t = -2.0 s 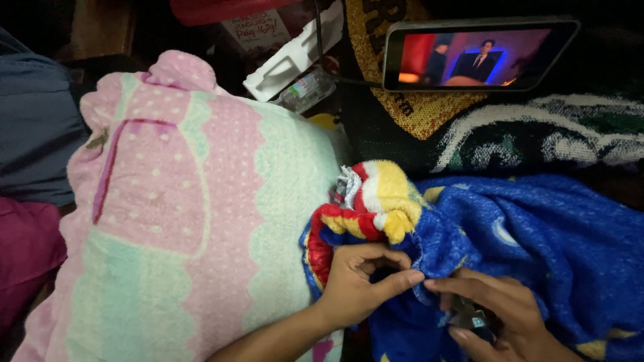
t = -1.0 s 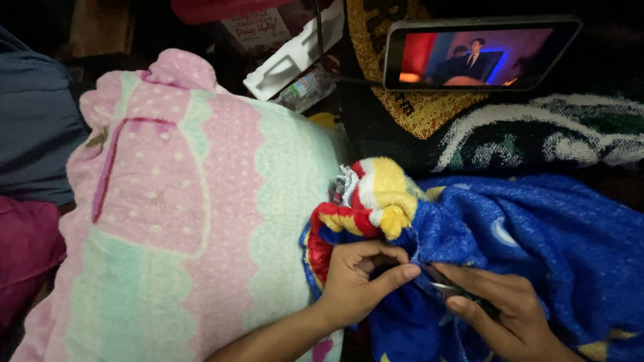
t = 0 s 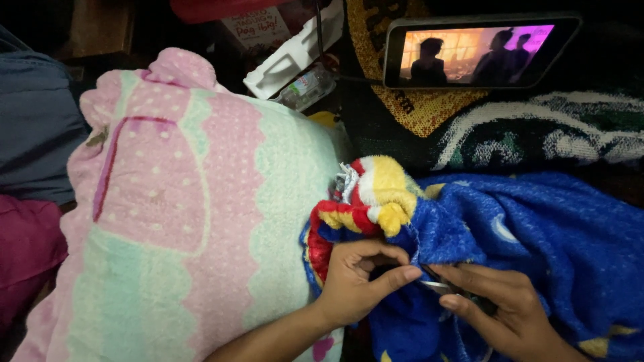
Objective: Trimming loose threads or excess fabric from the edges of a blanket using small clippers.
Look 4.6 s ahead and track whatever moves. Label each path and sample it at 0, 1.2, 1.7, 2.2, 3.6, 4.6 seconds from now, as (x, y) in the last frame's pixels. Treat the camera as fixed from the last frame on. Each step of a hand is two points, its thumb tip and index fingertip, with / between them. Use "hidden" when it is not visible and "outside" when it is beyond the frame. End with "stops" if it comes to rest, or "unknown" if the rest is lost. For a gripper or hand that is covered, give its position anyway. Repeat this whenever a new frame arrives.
small black thread clippers: (455, 290) (458, 290) (463, 287) (462, 289) (463, 286) (482, 300)
left hand: (418, 273)/(412, 265) (417, 273)/(413, 264) (420, 278)/(416, 269) (416, 274)/(415, 264) (417, 278)/(415, 268) (428, 303)/(428, 292)
right hand: (446, 301)/(433, 267) (450, 301)/(439, 266) (446, 295)/(441, 272) (450, 301)/(442, 270) (451, 299)/(448, 273) (446, 306)/(456, 284)

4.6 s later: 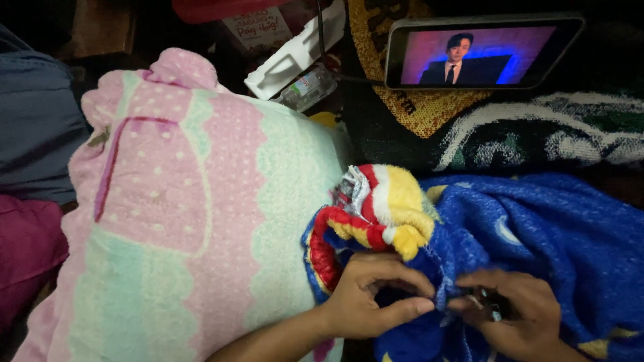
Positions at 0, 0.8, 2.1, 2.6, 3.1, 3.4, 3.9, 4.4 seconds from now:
small black thread clippers: (485, 301) (507, 301) (486, 296) (473, 305) (466, 294) (463, 292) stops
left hand: (432, 304)/(432, 293) (390, 262)/(415, 225) (436, 290)/(427, 284) (428, 281)/(421, 277) (420, 268)/(415, 263) (419, 267)/(414, 262) (420, 269)/(414, 265) (426, 276)/(419, 273)
right hand: (449, 306)/(459, 285) (477, 278)/(476, 270) (450, 301)/(456, 274) (463, 327)/(440, 278) (462, 310)/(440, 267) (453, 305)/(444, 264) (443, 306)/(451, 273) (448, 306)/(454, 279)

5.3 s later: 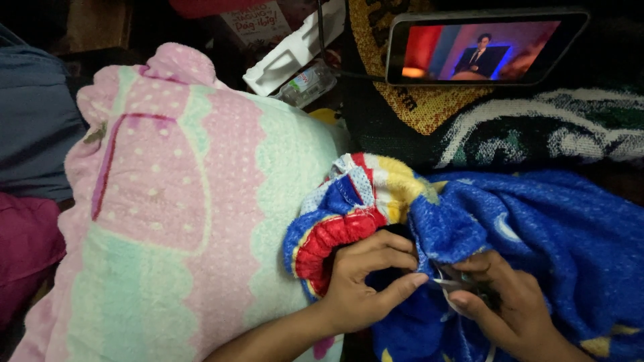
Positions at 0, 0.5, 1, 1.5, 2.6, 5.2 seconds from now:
small black thread clippers: (465, 285) (462, 283) (460, 287) (469, 288) (497, 288) hidden
left hand: (425, 274)/(418, 270) (426, 275)/(419, 268) (429, 280)/(422, 275) (432, 282)/(422, 278) (432, 285)/(423, 281) (425, 266)/(416, 263)
right hand: (455, 297)/(457, 270) (450, 296)/(452, 275) (451, 300)/(456, 285) (451, 294)/(457, 291) (454, 292)/(479, 261) (581, 137)/(583, 112)

